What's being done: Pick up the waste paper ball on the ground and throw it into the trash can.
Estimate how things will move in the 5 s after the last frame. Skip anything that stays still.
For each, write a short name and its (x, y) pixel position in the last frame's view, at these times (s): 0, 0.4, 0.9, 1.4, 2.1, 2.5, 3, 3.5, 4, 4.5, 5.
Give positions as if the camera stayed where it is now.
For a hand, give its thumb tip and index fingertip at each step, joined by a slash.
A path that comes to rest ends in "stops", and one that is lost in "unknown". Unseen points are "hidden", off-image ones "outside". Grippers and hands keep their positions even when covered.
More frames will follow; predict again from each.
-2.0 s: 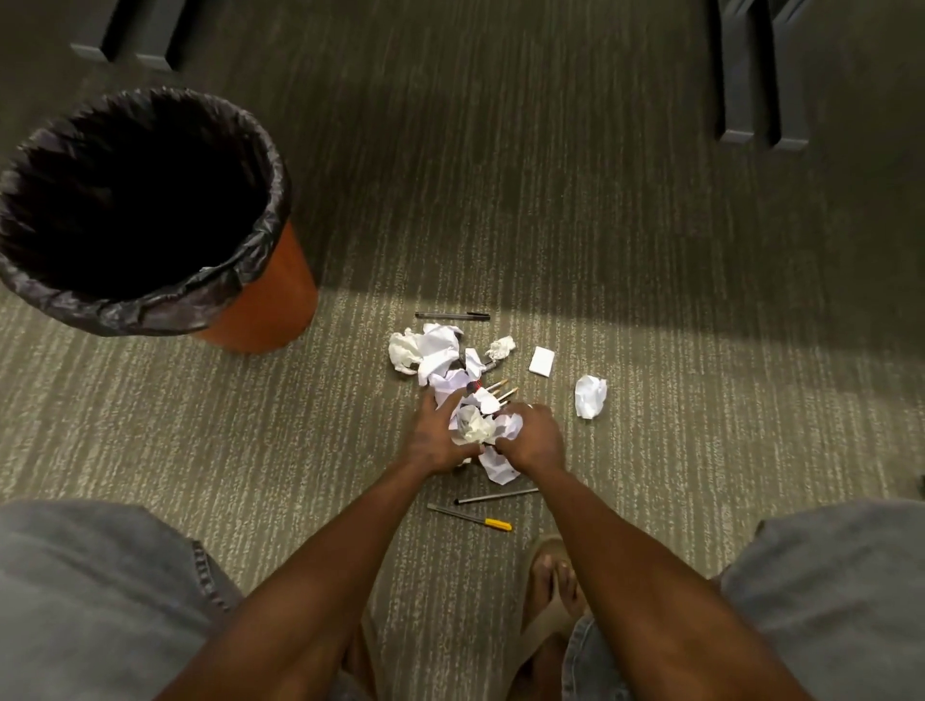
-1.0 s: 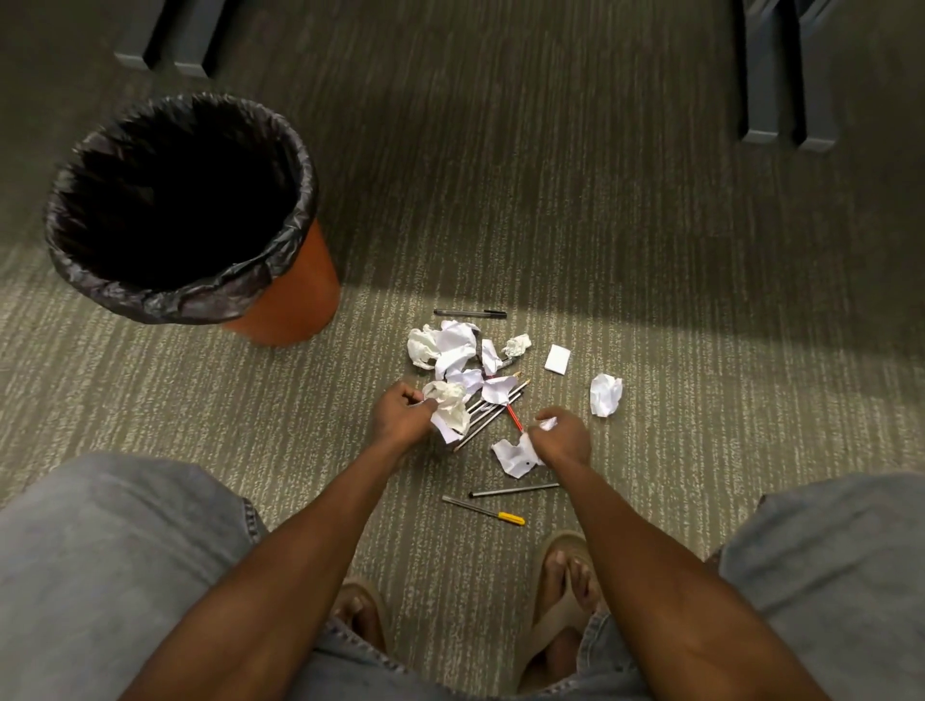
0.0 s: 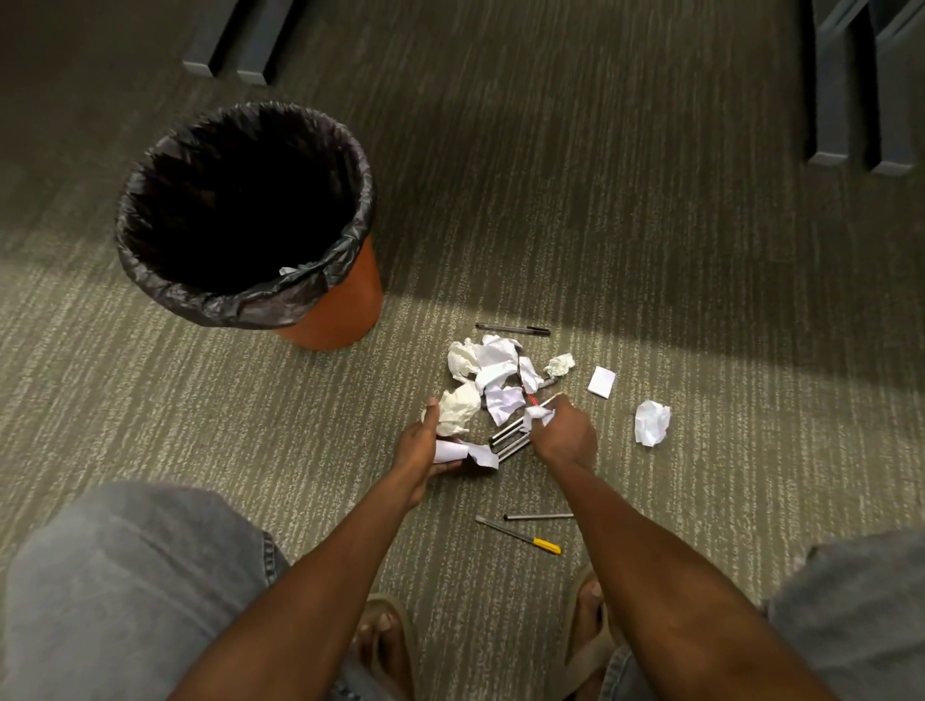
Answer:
bunch of crumpled cream and white paper: (458, 413) (469, 371) (289, 198) (286, 265) stops
crumpled white paper wad: (486, 360) (486, 360) (486, 360) (486, 360) (486, 360) (486, 360) (486, 360) (490, 366) (464, 366) (462, 364) (497, 345)
left hand: (440, 403)/(454, 420) (445, 381)/(452, 373) (233, 191)/(259, 176) (194, 178)/(232, 203) (462, 342)/(468, 338) (470, 469)/(460, 432) (434, 381)/(430, 382) (503, 381)/(466, 352) (471, 372)/(459, 369) (465, 348)/(458, 350) (510, 342)/(480, 336)
right hand: (534, 417)/(548, 411) (484, 370)/(474, 370) (307, 164)/(280, 169) (282, 156)/(302, 201) (495, 330)/(489, 328) (490, 416)/(511, 386) (523, 373)/(532, 376) (524, 359)/(544, 363) (566, 355)/(575, 363) (552, 363)/(577, 361) (564, 356)/(576, 355)

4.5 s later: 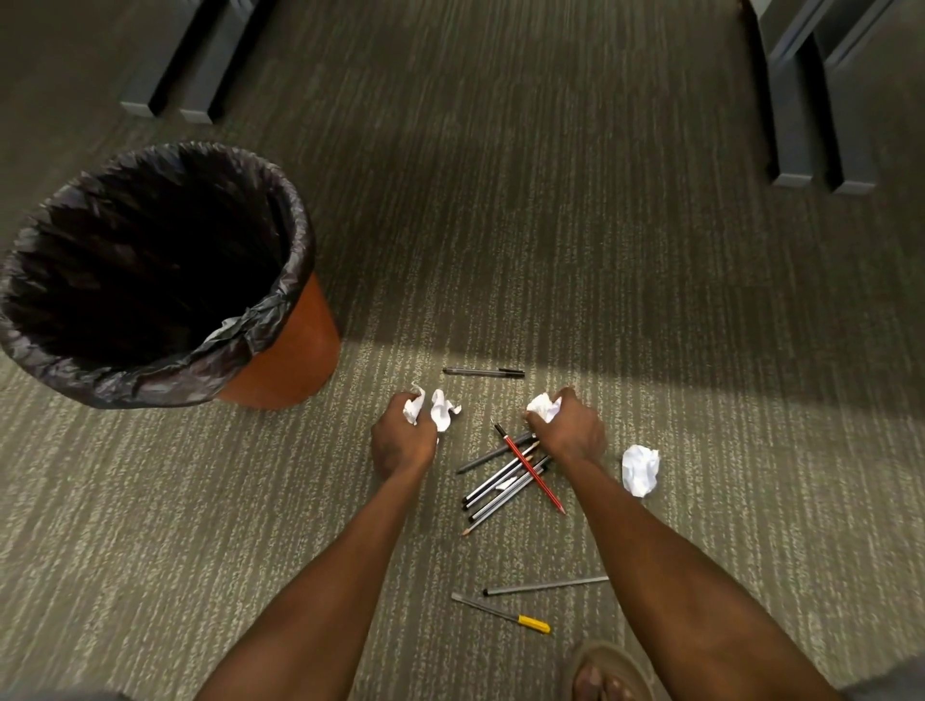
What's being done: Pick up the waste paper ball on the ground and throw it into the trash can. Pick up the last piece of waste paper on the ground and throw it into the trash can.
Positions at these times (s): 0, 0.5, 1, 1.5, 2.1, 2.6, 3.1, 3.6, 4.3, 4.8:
crumpled white paper wad: (432, 411) (469, 387) (471, 388) (412, 364) (208, 282) (213, 313) stops
small crumpled paper scrap: (543, 408) (548, 405) (544, 403) (462, 358) (225, 276) hidden hidden hidden hidden hidden
white paper ball: (640, 470) (640, 470) (640, 470) (640, 470) (640, 470) (640, 470) (640, 470) (650, 458) (629, 435) (592, 454)
left hand: (430, 399)/(422, 401) (479, 389)/(447, 384) (468, 394)/(462, 374) (430, 348)/(434, 351) (140, 243)/(209, 264) (43, 226)/(134, 258) (327, 289)/(313, 256) (477, 427)/(460, 419) (445, 480)/(435, 441) (441, 485)/(432, 443)
right hand: (528, 410)/(555, 404) (540, 402)/(553, 399) (535, 400)/(549, 401) (440, 356)/(437, 358) (168, 183)/(174, 248) (212, 194)/(256, 250) (533, 354)/(512, 358) (625, 455)/(649, 446) (617, 433)/(620, 424) (576, 429)/(588, 426)

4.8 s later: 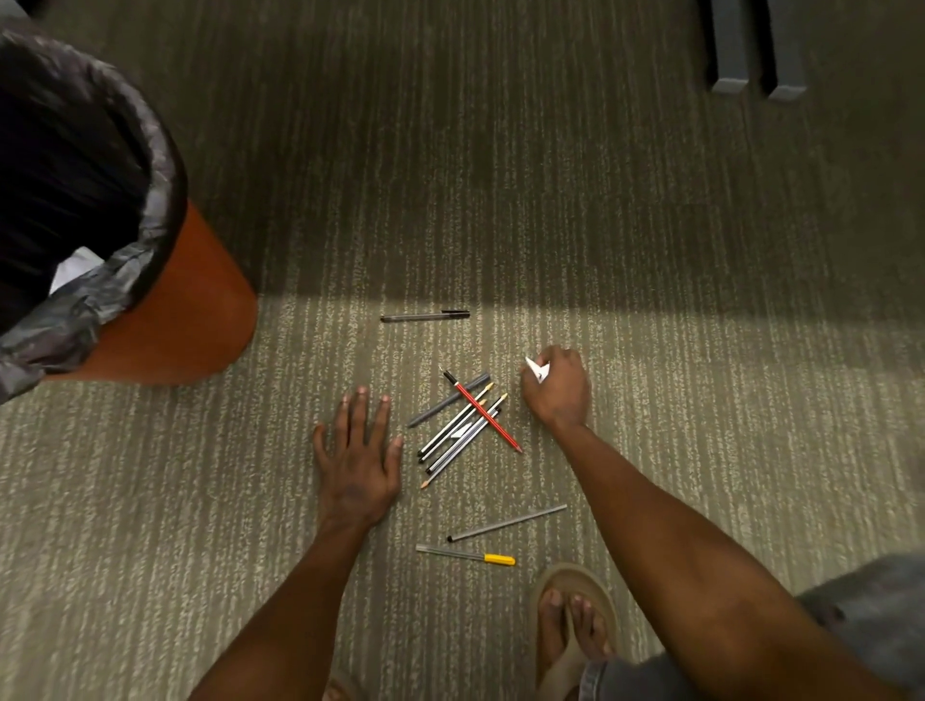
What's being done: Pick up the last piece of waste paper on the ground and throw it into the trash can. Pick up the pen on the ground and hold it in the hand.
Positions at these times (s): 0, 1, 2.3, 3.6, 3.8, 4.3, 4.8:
white paper ball: (546, 392) (473, 436) hidden hidden hidden hidden hidden
square white paper piece: (538, 370) (477, 437) (49, 261) hidden hidden hidden hidden
left hand: (393, 441)/(378, 399) (393, 440)/(376, 396) (395, 442)/(377, 400) (438, 422)/(434, 418) (456, 441)/(447, 430) (433, 447)/(429, 442) (442, 474)/(443, 459)
right hand: (528, 367)/(539, 363) (463, 430)/(462, 426) (93, 152)/(107, 178) (516, 485)/(522, 491) (513, 461)/(513, 462) (487, 441)/(486, 437) (442, 437)/(443, 432)

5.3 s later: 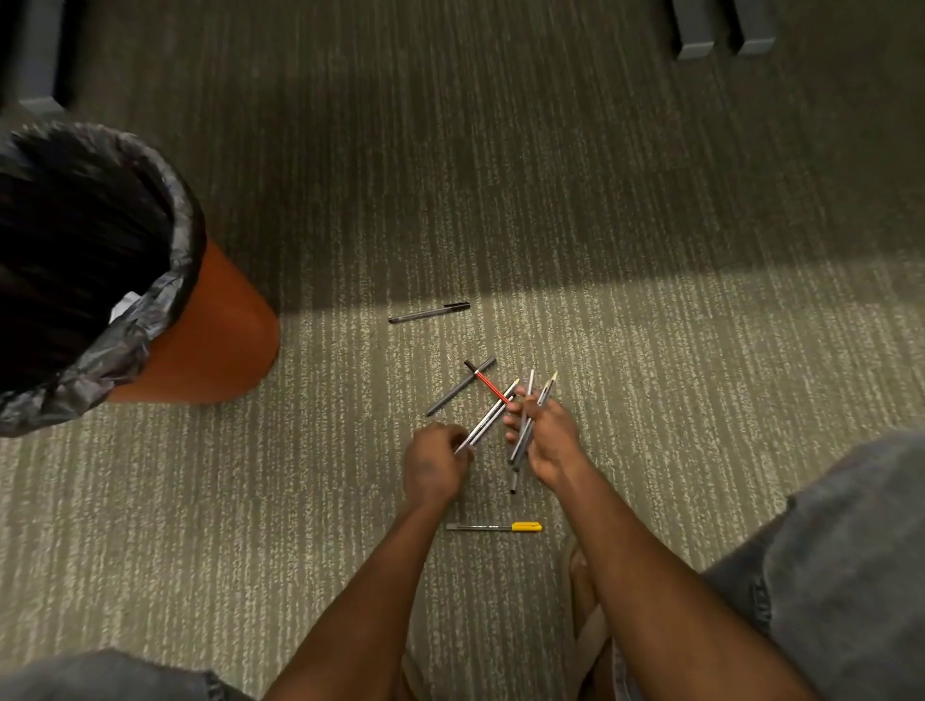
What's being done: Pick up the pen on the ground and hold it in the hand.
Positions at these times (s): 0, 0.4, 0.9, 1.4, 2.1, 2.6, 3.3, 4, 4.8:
bunch of striped pencils: (526, 421) (531, 429) (492, 434) (494, 420) (507, 422) (474, 433) (535, 422) (529, 428) (537, 413)
red pencil: (490, 384) (490, 384) (490, 384) (490, 384) (490, 384) (490, 384) (506, 402) (505, 378) (546, 404)
left hand: (466, 446)/(467, 439) (456, 461)/(460, 454) (443, 452)/(442, 443) (474, 457)/(475, 441) (435, 418)/(445, 408) (452, 401)/(459, 387) (485, 405)/(501, 382) (488, 410)/(495, 405) (498, 490)/(479, 487)
right hand: (518, 402)/(513, 393) (520, 413)/(517, 404) (477, 401)/(475, 406) (489, 399)/(480, 394) (519, 383)/(498, 386) (459, 401)/(447, 417) (532, 378)/(515, 388) (523, 382)/(516, 392) (537, 377)/(532, 383)

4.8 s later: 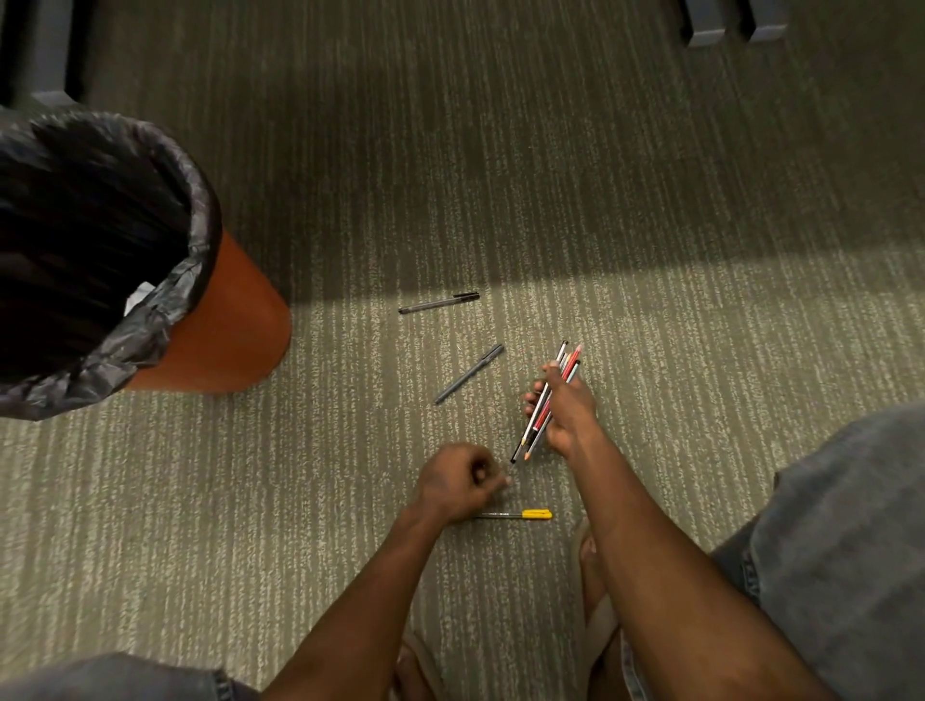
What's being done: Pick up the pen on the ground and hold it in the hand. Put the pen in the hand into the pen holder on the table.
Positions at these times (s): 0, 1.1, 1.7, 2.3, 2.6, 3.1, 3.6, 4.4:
bunch of striped pencils: (546, 402) (535, 253) hidden hidden hidden hidden hidden hidden
red pencil: (556, 393) (565, 214) hidden hidden hidden hidden hidden hidden
left hand: (509, 477)/(490, 475) (284, 331)/(428, 315) unknown
right hand: (547, 366)/(542, 372) (543, 182)/(532, 180) unknown

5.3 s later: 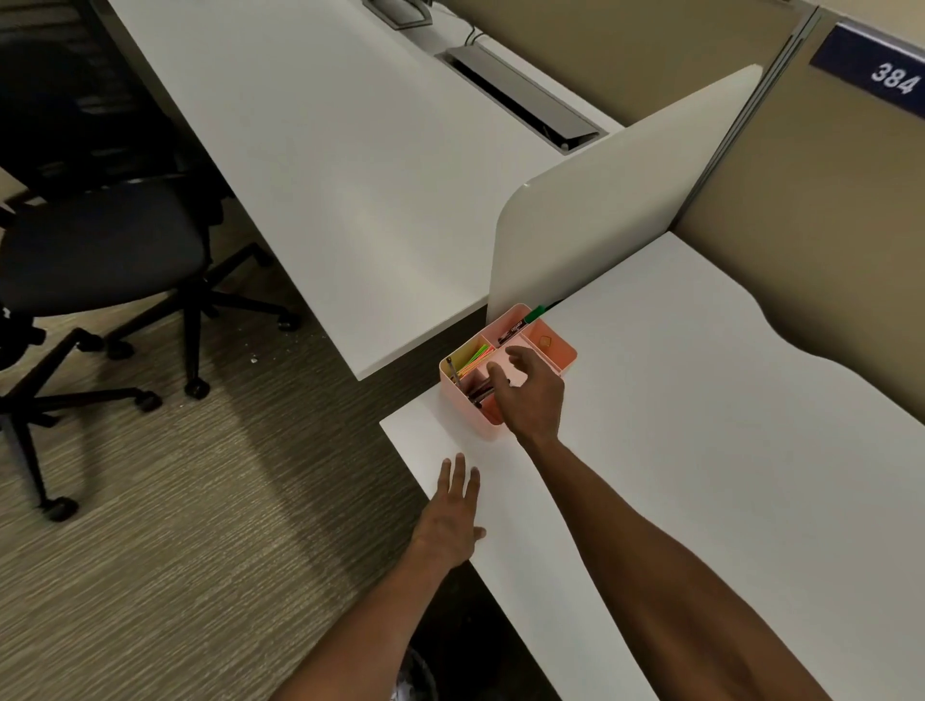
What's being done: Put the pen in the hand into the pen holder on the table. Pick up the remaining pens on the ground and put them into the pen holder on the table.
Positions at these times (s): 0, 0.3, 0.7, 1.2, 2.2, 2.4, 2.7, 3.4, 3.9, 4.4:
left hand: (481, 522)/(472, 462) (481, 503)/(468, 443) (457, 491)/(430, 433) outside/(329, 632) outside outside outside outside outside outside
right hand: (493, 360)/(508, 346) (508, 387)/(531, 368) (471, 485)/(524, 428) outside/(456, 700) outside outside outside outside outside outside

